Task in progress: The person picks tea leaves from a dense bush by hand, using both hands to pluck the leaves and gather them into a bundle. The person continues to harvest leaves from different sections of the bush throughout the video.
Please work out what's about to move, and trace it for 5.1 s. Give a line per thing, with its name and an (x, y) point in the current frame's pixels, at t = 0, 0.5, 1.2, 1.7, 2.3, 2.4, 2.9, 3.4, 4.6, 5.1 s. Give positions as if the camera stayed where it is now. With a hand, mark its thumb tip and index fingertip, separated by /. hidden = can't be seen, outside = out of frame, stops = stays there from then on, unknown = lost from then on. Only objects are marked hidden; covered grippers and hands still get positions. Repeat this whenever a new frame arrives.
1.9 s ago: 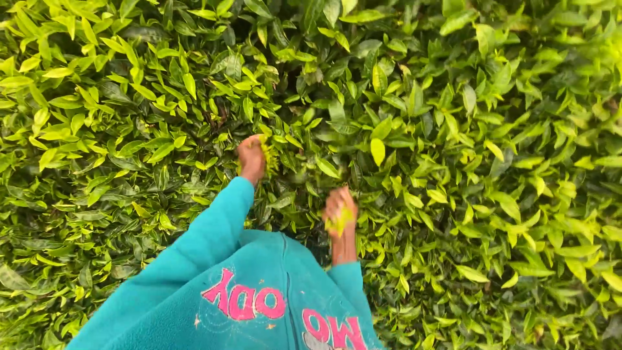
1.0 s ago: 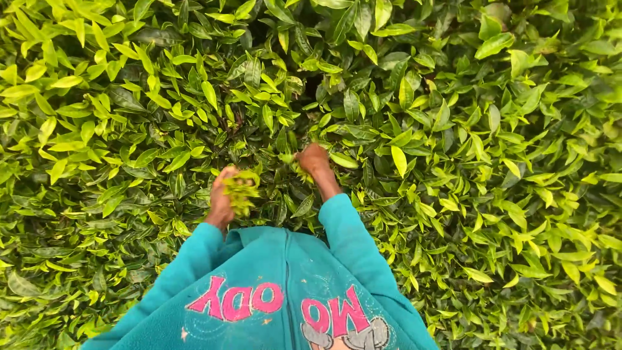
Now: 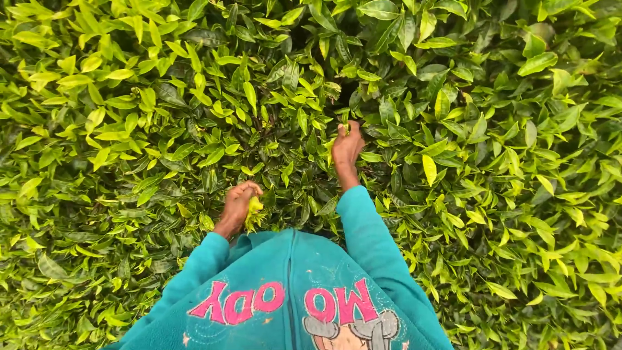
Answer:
bunch of light green tea leaves: (254, 209) (282, 189) (280, 218) (255, 177) (218, 194) (210, 190) (222, 176) (217, 161) (206, 115) (200, 104)
bunch of light green tea leaves: (339, 136) (343, 215) (293, 189) (269, 180) (233, 171) (225, 170) (240, 157) (228, 151) (229, 141) (248, 153)
left hand: (253, 188)/(261, 191) (287, 168)/(284, 185) (285, 198)/(286, 203) (249, 162)/(249, 177) (203, 180)/(211, 186) (189, 175)/(201, 176) (220, 161)/(219, 169) (208, 165)/(207, 163) (183, 86)/(201, 101) (176, 73)/(189, 87)
right hand: (342, 125)/(343, 125) (356, 180)/(349, 196) (292, 161)/(285, 166) (262, 156)/(260, 165) (220, 153)/(222, 156) (214, 145)/(214, 152) (243, 129)/(238, 138) (236, 124)/(227, 134) (236, 112)/(229, 123) (258, 128)/(256, 128)

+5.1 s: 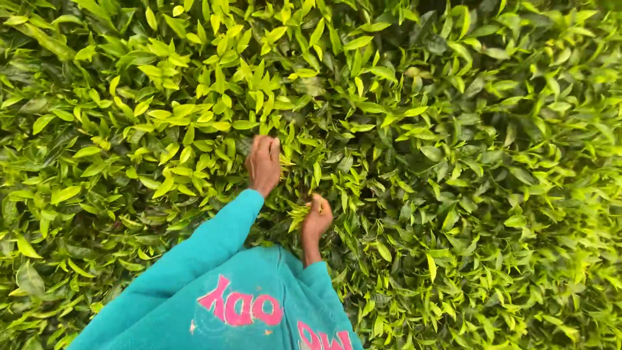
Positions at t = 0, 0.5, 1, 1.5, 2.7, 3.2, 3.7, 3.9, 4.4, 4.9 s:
bunch of light green tea leaves: (283, 167) (284, 179) (290, 145) (274, 163) (304, 180) (266, 185) (266, 176) (262, 204) (240, 212) (232, 222)
bunch of light green tea leaves: (300, 214) (309, 181) (319, 170) (312, 162) (292, 150) (295, 174) (282, 170) (261, 180) (277, 194) (254, 176)
left hand: (275, 139)/(277, 150) (276, 158)/(279, 160) (284, 136)/(286, 132) (260, 152)/(267, 151) (295, 162)/(297, 163) (240, 170)/(241, 181) (245, 168)/(250, 166) (244, 186)/(251, 184) (208, 194)/(233, 198) (217, 208)/(222, 208)
right hand: (316, 196)/(313, 194) (314, 160)/(309, 161) (321, 150)/(328, 160) (295, 146)/(295, 150) (276, 114)/(282, 128) (287, 153)/(284, 159) (265, 150)/(275, 146) (239, 157)/(235, 148) (257, 161)/(264, 180) (245, 149)/(242, 151)

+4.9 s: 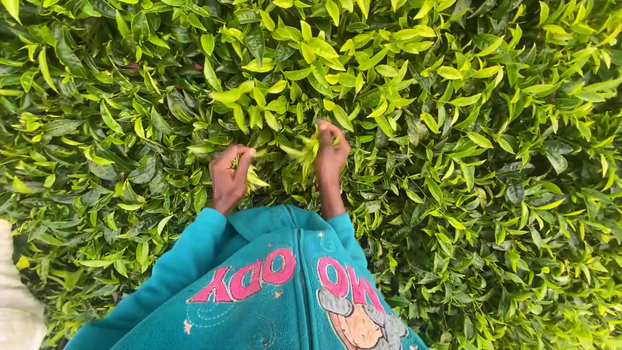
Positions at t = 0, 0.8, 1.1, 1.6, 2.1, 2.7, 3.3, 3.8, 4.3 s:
bunch of light green tea leaves: (253, 175) (226, 135) (232, 143) (242, 141) (243, 124) (230, 88) (224, 76) (278, 36) (265, 72)
bunch of light green tea leaves: (306, 155) (261, 130) (262, 149) (276, 146) (274, 132) (273, 97) (265, 98) (273, 136) (294, 80)
left hand: (252, 151)/(255, 154) (204, 105)/(207, 96) (215, 110)/(221, 104) (235, 114)/(242, 116) (238, 90)/(246, 100) (203, 43)/(220, 65) (211, 28)/(222, 32) outside/(289, 8) (248, 21)/(260, 38)
right hand: (324, 127)/(318, 125) (265, 97)/(250, 108) (275, 131)/(266, 138) (284, 126)/(285, 134) (291, 104)/(284, 104) (292, 66)/(281, 72) (275, 48)/(273, 60) (272, 102)/(267, 102) (310, 60)/(293, 51)

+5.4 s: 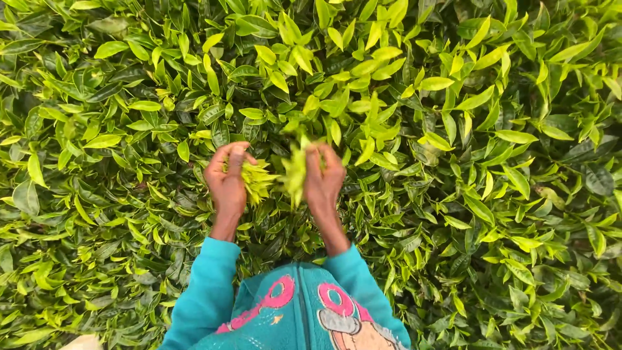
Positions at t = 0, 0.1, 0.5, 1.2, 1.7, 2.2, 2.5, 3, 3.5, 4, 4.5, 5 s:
bunch of light green tea leaves: (256, 180) (267, 176) (289, 165) (257, 195) (250, 159) (273, 92) (280, 81) (290, 110) (298, 107) (304, 73) (274, 55) (260, 183)
bunch of light green tea leaves: (295, 174) (301, 188) (311, 207) (303, 165) (286, 143) (301, 209) (299, 210) (322, 221) (324, 223) (328, 228) (330, 220) (355, 155)
left hand: (235, 147)/(246, 146) (252, 145)/(258, 137) (287, 136)/(284, 153) (245, 154)/(254, 154) (228, 109)/(244, 116) (265, 51)/(269, 54) (289, 14)/(275, 54) (274, 75)/(280, 89) (293, 56)/(300, 74) (307, 38)/(310, 43) outside/(272, 27) (256, 135)/(253, 162)
right hand: (313, 149)/(305, 152) (321, 160)/(311, 168) (317, 173)/(325, 183) (319, 137)/(311, 144) (299, 120)/(296, 132) (317, 177)/(306, 188) (305, 182)/(301, 179) (328, 193)/(325, 188) (334, 195)/(328, 193) (340, 201)/(334, 200) (340, 196)/(334, 196) (367, 169)/(340, 174)

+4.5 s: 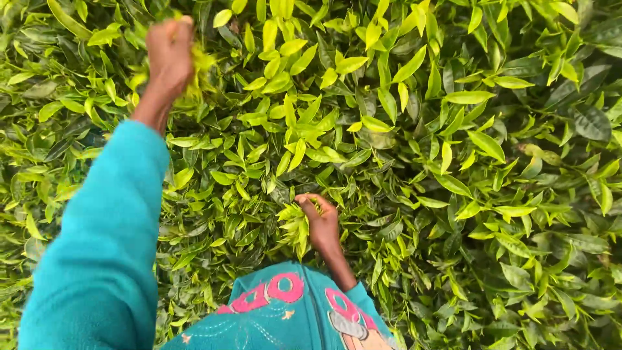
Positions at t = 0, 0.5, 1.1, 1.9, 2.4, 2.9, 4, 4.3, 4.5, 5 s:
bunch of light green tea leaves: (197, 75) (218, 201) (238, 187) (268, 141) (278, 161) (257, 164) (272, 141) (263, 147) (253, 151) (225, 127)
bunch of light green tea leaves: (295, 225) (294, 157) (295, 203) (300, 167) (322, 152) (306, 151) (299, 139) (281, 126) (282, 126) (265, 96)
left hand: (186, 19)/(184, 48) (203, 156)/(206, 183) (253, 156)/(265, 148) (267, 118)/(268, 114) (288, 132)/(278, 136) (240, 130)/(248, 131) (271, 115)/(272, 114) (251, 108)/(259, 110) (237, 115)/(245, 119) (198, 97)/(200, 108)
right hand: (301, 199)/(296, 199) (306, 170)/(286, 179) (311, 179)/(305, 177) (308, 143)/(307, 123) (313, 121)/(307, 128) (293, 119)/(296, 124) (312, 105)/(307, 113) (278, 87)/(297, 57) (286, 87)/(283, 99) (296, 90)/(290, 107)

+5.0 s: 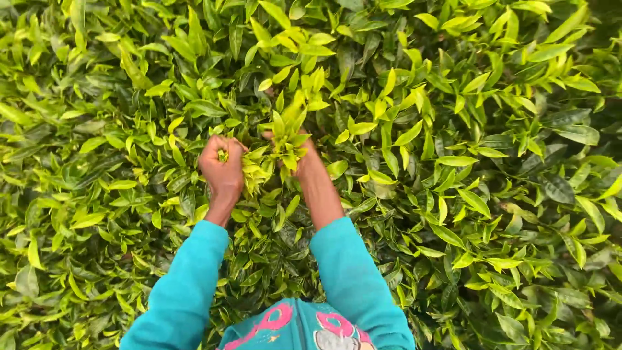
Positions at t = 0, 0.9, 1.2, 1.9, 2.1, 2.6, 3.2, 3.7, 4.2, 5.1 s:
bunch of light green tea leaves: (253, 168) (270, 194) (276, 133) (277, 160) (265, 160) (265, 129) (258, 68) (274, 56) (319, 62) (214, 44)
bunch of light green tea leaves: (287, 146) (303, 149) (302, 156) (307, 144) (297, 110) (300, 95) (303, 137) (304, 227) (326, 240) (345, 260)
left hand: (234, 142)/(235, 151) (278, 164)/(283, 171) (267, 97)/(277, 99) (289, 131)/(280, 151) (277, 129)/(279, 137) (277, 93)/(277, 99) (249, 25)/(257, 50) (272, 11)/(277, 23) (323, 17)/(323, 32) (209, 18)/(210, 27)
right hand: (314, 143)/(306, 156) (313, 130)/(305, 129) (326, 136)/(313, 140) (321, 115)/(309, 115) (288, 74)/(298, 64) (307, 54)/(312, 70) (314, 108)/(311, 108) (312, 194)/(322, 206) (332, 210)/(337, 222) (352, 235)/(354, 246)

